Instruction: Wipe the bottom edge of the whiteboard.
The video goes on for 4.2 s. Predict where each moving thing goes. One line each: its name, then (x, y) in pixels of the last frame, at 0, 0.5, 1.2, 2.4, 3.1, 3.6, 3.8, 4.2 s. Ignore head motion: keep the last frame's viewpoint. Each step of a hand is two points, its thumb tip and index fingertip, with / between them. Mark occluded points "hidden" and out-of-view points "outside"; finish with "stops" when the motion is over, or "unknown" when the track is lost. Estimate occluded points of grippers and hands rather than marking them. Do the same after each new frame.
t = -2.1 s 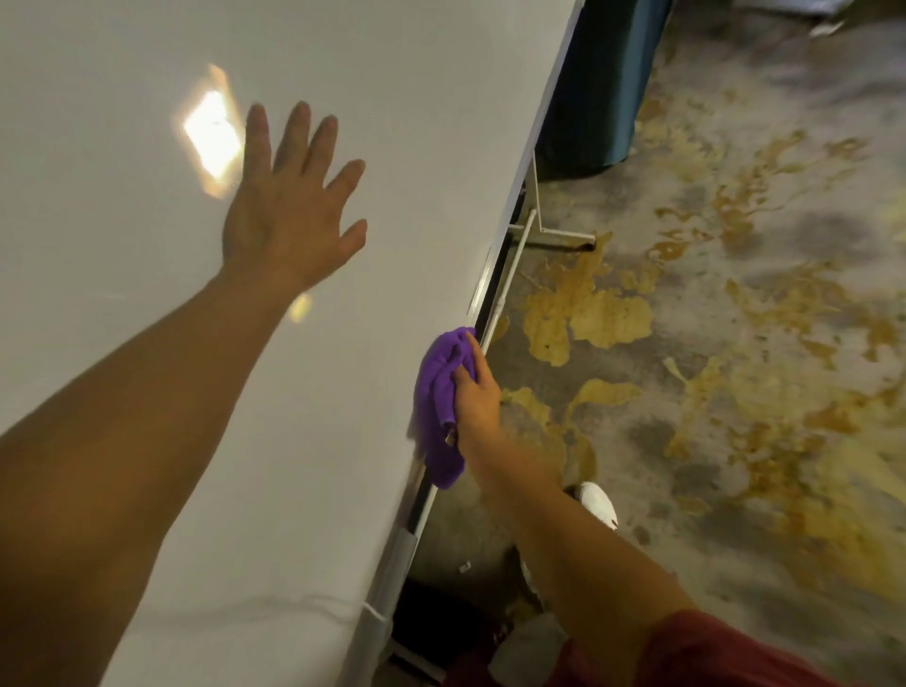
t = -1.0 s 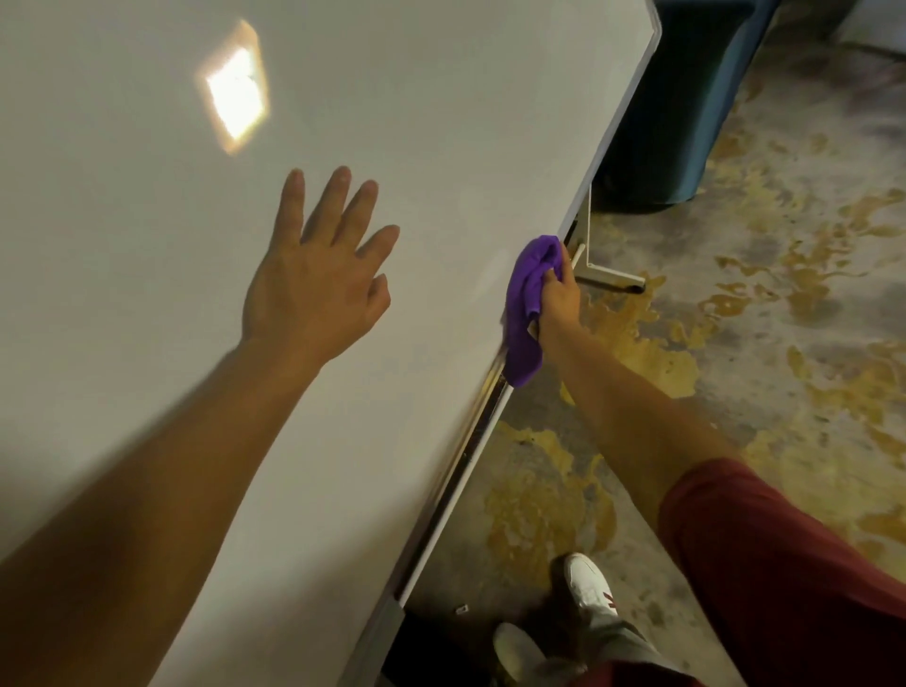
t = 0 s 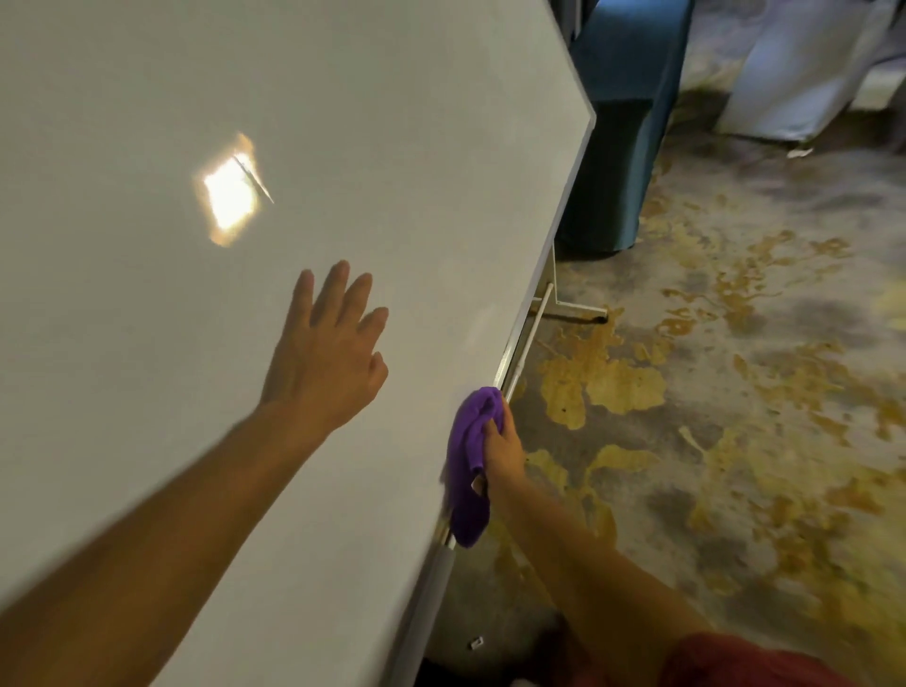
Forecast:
purple towel: (470, 462) (466, 518) (447, 608) outside outside (408, 574) (413, 597) (403, 659)
left hand: (381, 350)/(373, 294) (351, 429)/(345, 366) (290, 562)/(286, 485) outside/(232, 679) outside outside outside outside
right hand: (488, 422)/(495, 397) (479, 489)/(486, 464) (461, 561)/(463, 533) outside outside (432, 604)/(396, 550) (428, 622)/(408, 582) outside/(357, 685)

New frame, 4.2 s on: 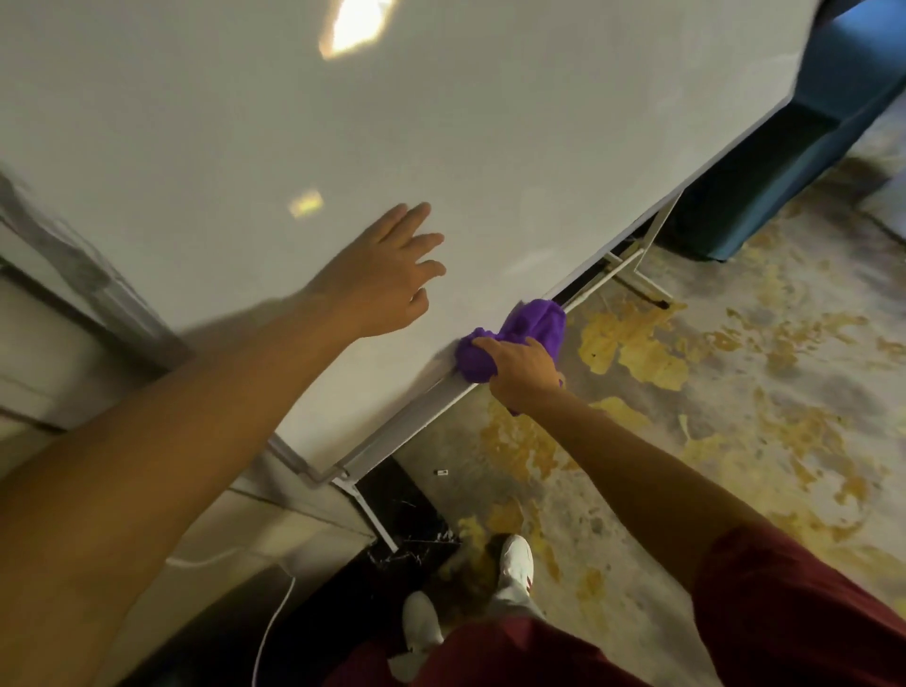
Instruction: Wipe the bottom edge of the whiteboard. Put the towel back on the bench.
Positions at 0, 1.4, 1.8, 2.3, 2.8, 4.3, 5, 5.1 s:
purple towel: (515, 337) (485, 349) (422, 402) (343, 482) (524, 452) outside outside outside
left hand: (430, 285)/(442, 254) (422, 262)/(418, 226) (422, 271)/(415, 237) (401, 313)/(406, 280) (504, 399)/(509, 368) outside outside outside
right hand: (496, 380)/(477, 339) (510, 323)/(514, 295) (444, 378)/(450, 344) (356, 444)/(360, 412) (535, 410)/(553, 389) outside outside outside

